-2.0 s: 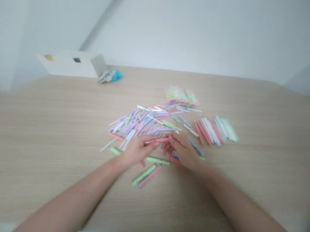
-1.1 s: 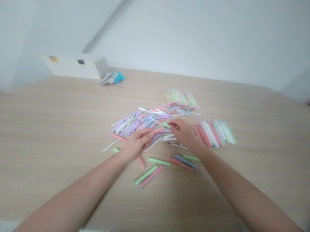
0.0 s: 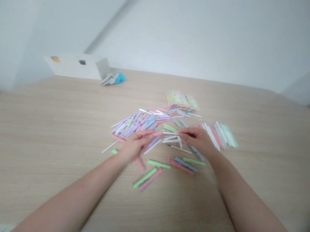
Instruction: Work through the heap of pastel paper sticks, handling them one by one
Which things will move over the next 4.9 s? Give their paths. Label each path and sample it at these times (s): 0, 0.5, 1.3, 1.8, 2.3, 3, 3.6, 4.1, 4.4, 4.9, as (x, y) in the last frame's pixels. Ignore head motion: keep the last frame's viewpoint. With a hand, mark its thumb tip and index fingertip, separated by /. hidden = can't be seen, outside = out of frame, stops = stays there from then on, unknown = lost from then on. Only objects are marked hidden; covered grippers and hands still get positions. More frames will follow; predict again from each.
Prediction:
pink pen barrel tube: (154, 135) (156, 139) (157, 141) (157, 141) (162, 137) (167, 139) (166, 142) (159, 144) (159, 139) (165, 140)
thin white refill stick: (171, 133) (170, 138) (170, 141) (171, 141) (172, 128) (180, 124) (171, 133) (165, 139) (169, 136) (180, 132)
left hand: (155, 136)/(156, 134) (158, 140)/(161, 139) (158, 143)/(163, 142) (158, 142)/(161, 139) (158, 140)/(161, 138) (161, 148)/(169, 136) (164, 159)/(164, 137) (164, 160)/(162, 129) (160, 145)/(159, 132) (156, 139)/(161, 143)
right hand: (179, 134)/(177, 136) (175, 140)/(173, 141) (176, 141)/(174, 143) (178, 143)/(177, 146) (170, 139)/(168, 138) (175, 134)/(173, 134) (165, 141)/(162, 144) (161, 149)/(158, 153) (163, 145)/(161, 144) (170, 141)/(168, 137)

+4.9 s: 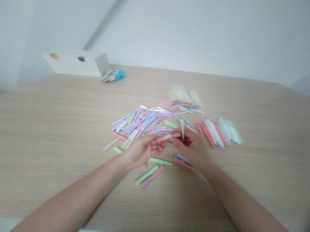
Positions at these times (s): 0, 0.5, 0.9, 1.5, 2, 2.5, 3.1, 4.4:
pink pen barrel tube: (167, 137) (177, 131) (167, 131) (157, 134) (157, 141) (158, 146) (158, 146) (157, 144)
thin white refill stick: (183, 129) (199, 120) (183, 126) (166, 130) (169, 135) (167, 143) stops
left hand: (158, 137)/(163, 140) (161, 142)/(164, 138) (162, 139)/(160, 140) (159, 138)/(161, 142) (158, 143)/(154, 147) (159, 150)/(157, 151) (162, 148)/(157, 152) (160, 147)/(157, 147)
right hand: (172, 138)/(170, 134) (187, 126)/(186, 126) (177, 132)/(174, 131) (170, 136)/(167, 142) (179, 136)/(172, 134) (174, 143)/(169, 143) (182, 139)/(178, 137) (185, 152)/(182, 156)

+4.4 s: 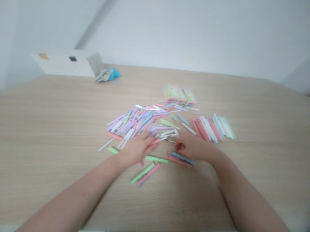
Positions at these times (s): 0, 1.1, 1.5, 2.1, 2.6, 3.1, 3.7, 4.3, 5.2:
left hand: (156, 145)/(153, 145) (157, 144)/(156, 144) (156, 143)/(157, 142) (157, 143)/(157, 143) (157, 143)/(158, 142) (156, 144)/(163, 139) (155, 143)/(162, 139) (155, 144)/(163, 139) (156, 144)/(163, 142)
right hand: (181, 149)/(178, 153) (178, 133)/(172, 132) (177, 134)/(173, 133) (179, 134)/(175, 132) (179, 135)/(174, 134) (176, 136)/(172, 135) (177, 134)/(173, 133) (174, 137)/(169, 137) (170, 139)/(166, 139)

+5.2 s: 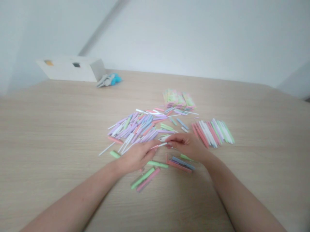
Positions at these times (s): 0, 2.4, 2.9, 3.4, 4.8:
pink pen barrel tube: (149, 150) (136, 129) (136, 129) (137, 128) (147, 141)
thin white refill stick: (160, 146) (141, 122) (142, 123) (143, 122) (155, 136)
coral pink stick: (160, 120) (158, 130) stops
left hand: (155, 149)/(162, 146) (140, 128)/(143, 122) (139, 128)/(144, 123) (141, 129)/(144, 124) (151, 141)/(156, 138)
right hand: (169, 144)/(165, 144) (161, 121)/(159, 122) (156, 122)/(159, 122) (172, 118)/(168, 119) (169, 115)/(168, 115)

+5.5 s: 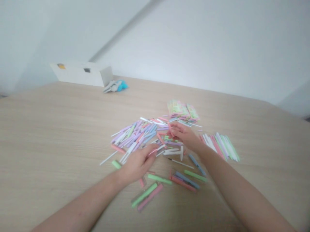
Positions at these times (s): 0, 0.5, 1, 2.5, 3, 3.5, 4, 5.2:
pink pen barrel tube: (152, 153) (152, 154) (153, 157) (157, 163) stops
thin white refill stick: (160, 148) (162, 151) (164, 153) hidden hidden hidden hidden hidden
pink pen end tube: (170, 129) (182, 145) (185, 147) (173, 159) (171, 161) stops
left hand: (155, 154)/(160, 149) (156, 156)/(162, 152) (157, 158)/(162, 156) (161, 167)/(169, 159) (161, 167)/(170, 160) stops
right hand: (171, 131)/(168, 127) (185, 141)/(184, 145) (188, 147)/(186, 147) (173, 159)/(172, 160) (174, 158)/(173, 167) (174, 158)/(178, 168) (174, 161)/(174, 165) (174, 161)/(174, 167)

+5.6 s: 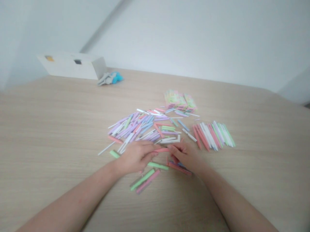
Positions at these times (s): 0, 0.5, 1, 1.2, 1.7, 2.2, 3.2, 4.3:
pink pen barrel tube: (155, 151) (154, 149) (156, 150) (156, 150) (154, 137) (154, 136) (152, 136) (195, 131)
pink pen end tube: (167, 150) (167, 148) (168, 149) (168, 149) (170, 137) (170, 137) (168, 139) (198, 143)
left hand: (157, 153)/(165, 148) (156, 151)/(164, 147) (155, 152)/(162, 149) (156, 152)/(163, 147) (149, 136)/(154, 135) (150, 136)/(154, 133) (147, 134)/(149, 132) (148, 137)/(150, 133)
right hand: (169, 147)/(174, 159) (169, 151)/(165, 147) (167, 151)/(165, 151) (168, 150)/(165, 150) (177, 139)/(176, 137) (176, 140)/(176, 138) (175, 141)/(174, 140) (201, 132)/(204, 139)

